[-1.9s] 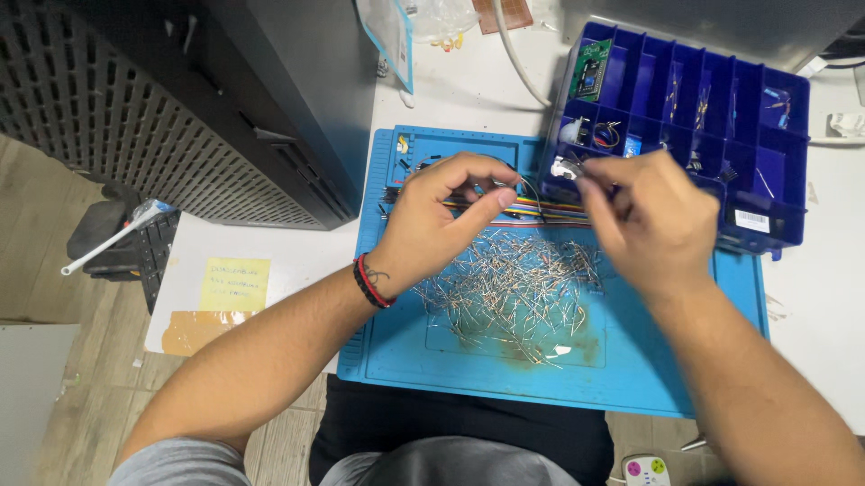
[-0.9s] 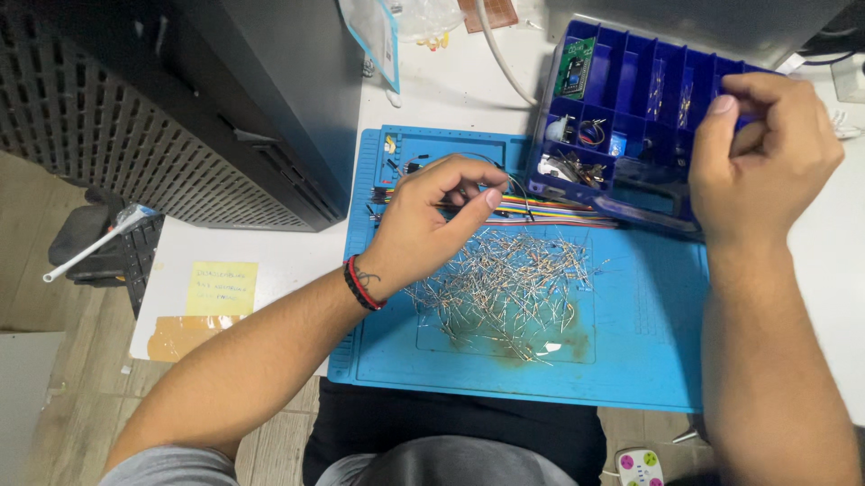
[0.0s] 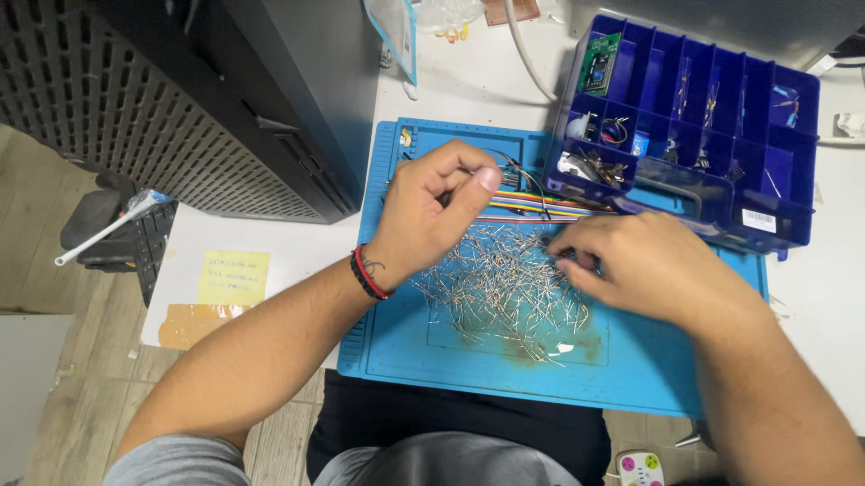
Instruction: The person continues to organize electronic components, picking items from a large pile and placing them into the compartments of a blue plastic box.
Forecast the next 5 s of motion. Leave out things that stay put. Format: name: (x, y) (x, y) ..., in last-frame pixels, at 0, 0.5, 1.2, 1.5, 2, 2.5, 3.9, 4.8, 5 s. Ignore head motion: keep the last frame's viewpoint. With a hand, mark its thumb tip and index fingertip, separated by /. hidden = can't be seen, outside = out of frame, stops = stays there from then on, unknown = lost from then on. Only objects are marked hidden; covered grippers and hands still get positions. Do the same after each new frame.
small component with thin leads: hidden hidden hidden hidden hidden hidden (589, 179) (847, 69) hidden
left hand: (493, 177)/(494, 186) (525, 285)/(556, 235) (505, 243)/(544, 209) (505, 237)/(540, 207) (508, 240)/(538, 214) (530, 268)/(535, 232) (526, 221)/(519, 222) (534, 225)/(536, 222) (535, 225)/(535, 222)
right hand: (563, 269)/(553, 256) (567, 265)/(573, 266) (550, 266)/(542, 245) (553, 267)/(538, 245) (552, 265)/(542, 242) (556, 258)/(556, 250) (597, 185)/(598, 176) (847, 81)/(864, 55) (707, 136)/(706, 125)

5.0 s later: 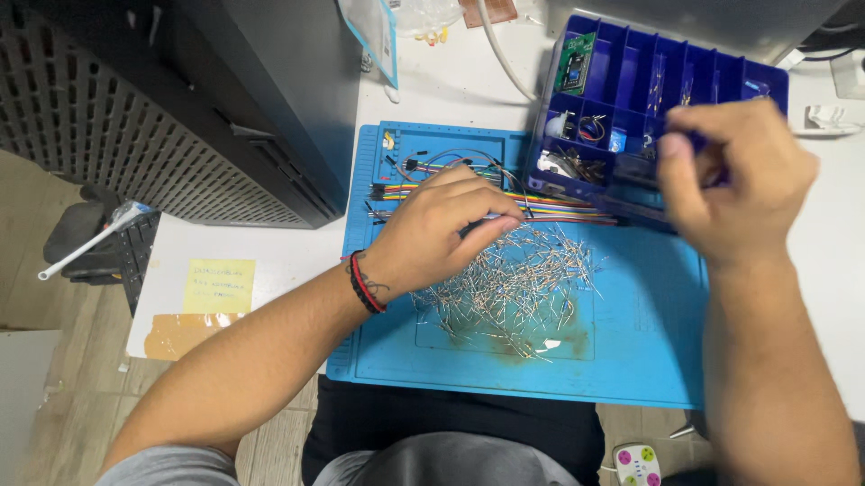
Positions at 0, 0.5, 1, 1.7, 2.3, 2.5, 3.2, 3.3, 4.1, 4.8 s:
right hand: (678, 131)/(678, 121) (534, 224)/(536, 222) (529, 231)/(534, 233) (528, 230)/(532, 229) (528, 230)/(534, 235) (529, 230)/(535, 238) (528, 234)/(536, 234) (530, 234)/(539, 235) (529, 236)/(530, 240) (523, 242)/(527, 193)

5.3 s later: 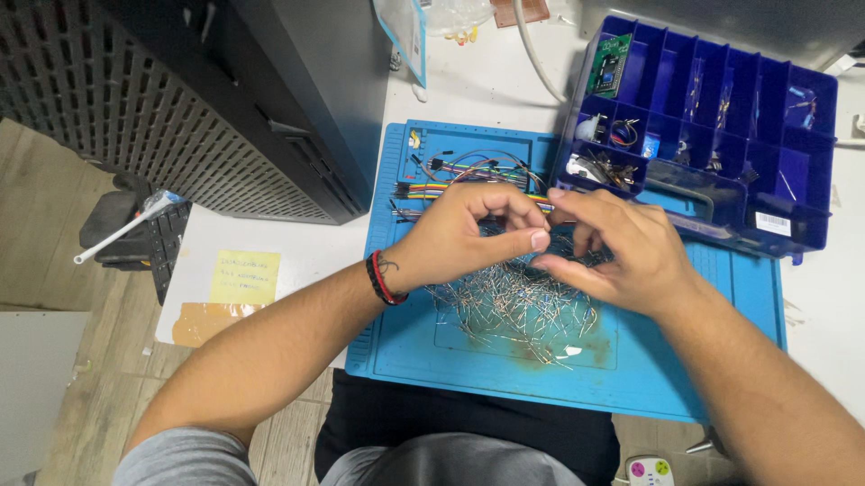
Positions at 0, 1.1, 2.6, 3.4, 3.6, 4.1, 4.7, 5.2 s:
green jumper wire: hidden hidden (502, 173) (500, 173) (501, 175) (504, 184) (515, 180) (519, 181)
left hand: (542, 239)/(546, 227) (533, 210)/(537, 212) (494, 203)/(487, 206) (480, 162)/(445, 190) (476, 184)/(454, 199) (498, 166)/(459, 186) (509, 175)/(505, 181) (506, 177)/(518, 176)
right hand: (544, 253)/(554, 195) (708, 119)/(789, 20) (584, 226)/(628, 248) (557, 217)/(574, 208) (561, 209)/(571, 202) (561, 211)/(568, 203) (553, 218)/(561, 206) (549, 226)/(552, 198)

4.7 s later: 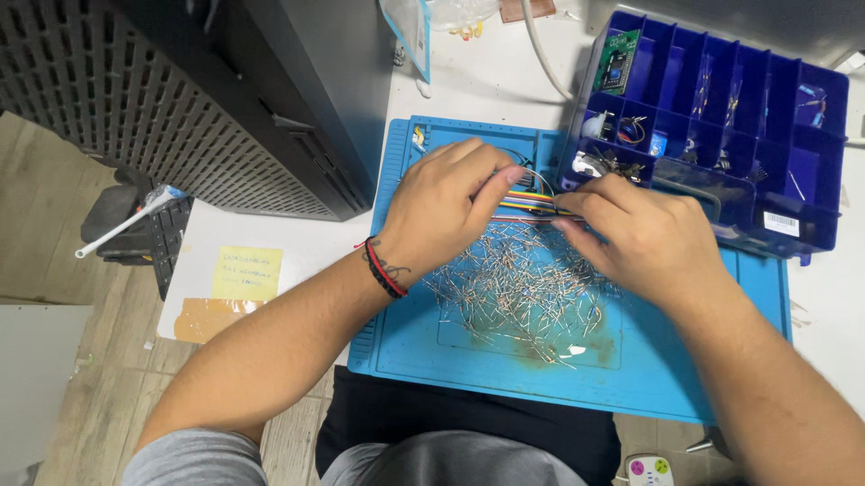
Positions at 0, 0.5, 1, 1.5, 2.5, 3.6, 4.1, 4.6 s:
green jumper wire: (522, 177) (526, 177) (534, 240) (535, 188) (601, 264) (559, 225) (557, 223) (558, 239)
left hand: (515, 172)/(511, 178) (513, 174)/(525, 172) (521, 195)/(547, 197) (478, 175)/(516, 184) (554, 290)/(563, 290) (552, 247)/(569, 230) (547, 233)/(568, 224) (550, 244)/(568, 240)
right hand: (559, 215)/(567, 204) (555, 224)/(559, 195) (552, 264)/(560, 250) (579, 224)/(611, 239) (676, 229)/(650, 218) (560, 235)/(581, 244) (559, 231)/(562, 228) (549, 246)/(556, 224)

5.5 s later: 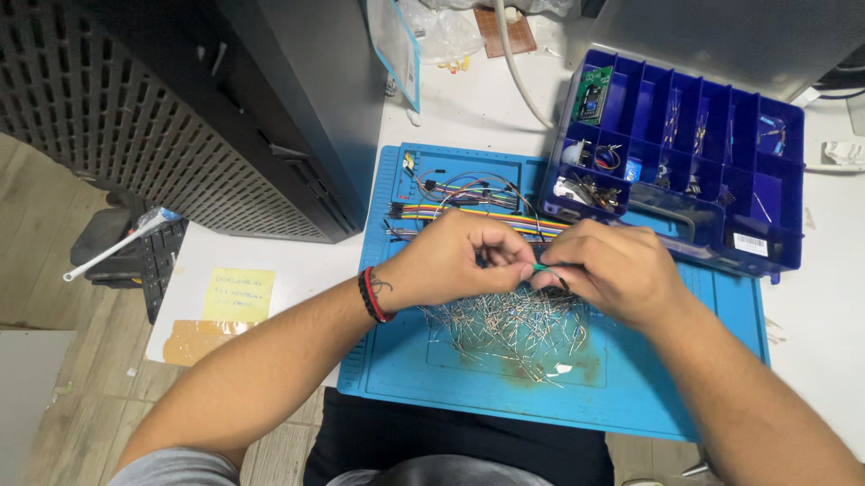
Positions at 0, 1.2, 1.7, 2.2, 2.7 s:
green jumper wire: (538, 267) (535, 245) (538, 247) (535, 235) (536, 238)
left hand: (527, 277)/(532, 272) (520, 247)/(532, 244) (523, 253)/(532, 252) (519, 236)/(525, 234) (526, 238)/(530, 238)
right hand: (539, 269)/(546, 264) (554, 238)/(557, 227) (547, 241)/(549, 223) (534, 250)/(532, 215) (530, 251)/(547, 210)

